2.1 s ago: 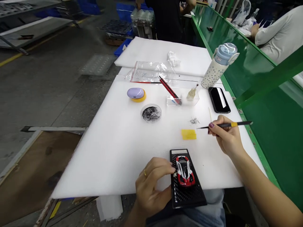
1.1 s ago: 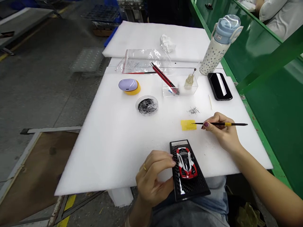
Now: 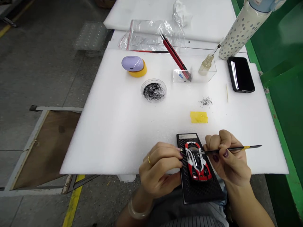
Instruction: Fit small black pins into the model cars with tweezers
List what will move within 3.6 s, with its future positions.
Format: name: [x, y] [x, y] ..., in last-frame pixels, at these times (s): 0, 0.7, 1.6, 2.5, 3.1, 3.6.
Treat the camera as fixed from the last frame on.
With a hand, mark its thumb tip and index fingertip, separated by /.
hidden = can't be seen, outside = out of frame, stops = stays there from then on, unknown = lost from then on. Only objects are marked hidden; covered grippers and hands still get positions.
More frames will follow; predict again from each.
black tweezers with yellow band: [232, 149] [231, 148] [232, 148] [233, 148] [244, 147] [262, 182]
red and white model car on black base: [198, 166] [199, 166] [198, 167] [199, 166] [202, 166] [223, 164]
left hand: [187, 169]/[182, 166] [188, 169]/[183, 166] [187, 170]/[182, 166] [187, 169]/[182, 165] [190, 173]/[188, 170] [227, 172]/[228, 178]
right hand: [221, 149]/[225, 154] [220, 149]/[225, 153] [221, 150]/[226, 155] [221, 150]/[226, 155] [239, 149]/[238, 150] [234, 172]/[241, 168]

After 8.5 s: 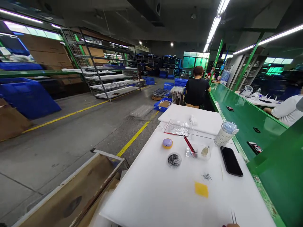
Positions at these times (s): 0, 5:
red and white model car on black base: [255, 148] outside

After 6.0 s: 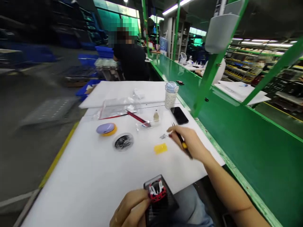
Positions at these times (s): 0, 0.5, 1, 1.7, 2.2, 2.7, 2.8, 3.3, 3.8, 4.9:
black tweezers with yellow band: [182, 141] [164, 117] [175, 151] [174, 153] [169, 111] [168, 107] [168, 107] [174, 123] [176, 119] [177, 138]
thin glue needle with dark ball end: [156, 112] [154, 112] [159, 162] [161, 164] [156, 109] [157, 107] [157, 106] [154, 111] stops
right hand: [169, 133]/[167, 134] [156, 109]/[158, 113] [164, 149]/[169, 157] [166, 150]/[168, 158] [155, 102]/[164, 110] [155, 101]/[162, 106] [153, 101]/[162, 106] [162, 120]/[163, 119] [168, 124]/[171, 124] [165, 143]/[172, 142]

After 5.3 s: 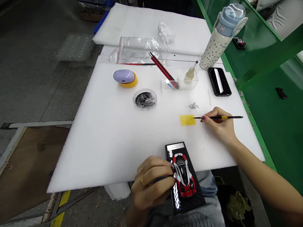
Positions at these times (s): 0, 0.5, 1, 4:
black tweezers with yellow band: [219, 117] [225, 120] [217, 156] [210, 153]
right hand: [200, 118]/[206, 119] [209, 120]/[215, 123] [209, 157]/[214, 161] [207, 154]/[210, 154]

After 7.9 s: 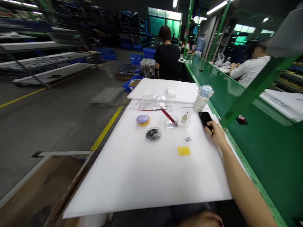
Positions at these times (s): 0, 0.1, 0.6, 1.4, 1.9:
black tweezers with yellow band: [211, 129] [213, 129] [220, 129] [266, 128] [260, 130]
red and white model car on black base: [242, 119] [242, 119] [242, 119] [248, 123] [247, 128]
right hand: [205, 126]/[208, 125] [206, 126]/[208, 125] [218, 128]/[216, 124] [261, 123]/[256, 127] [249, 131]/[254, 131]

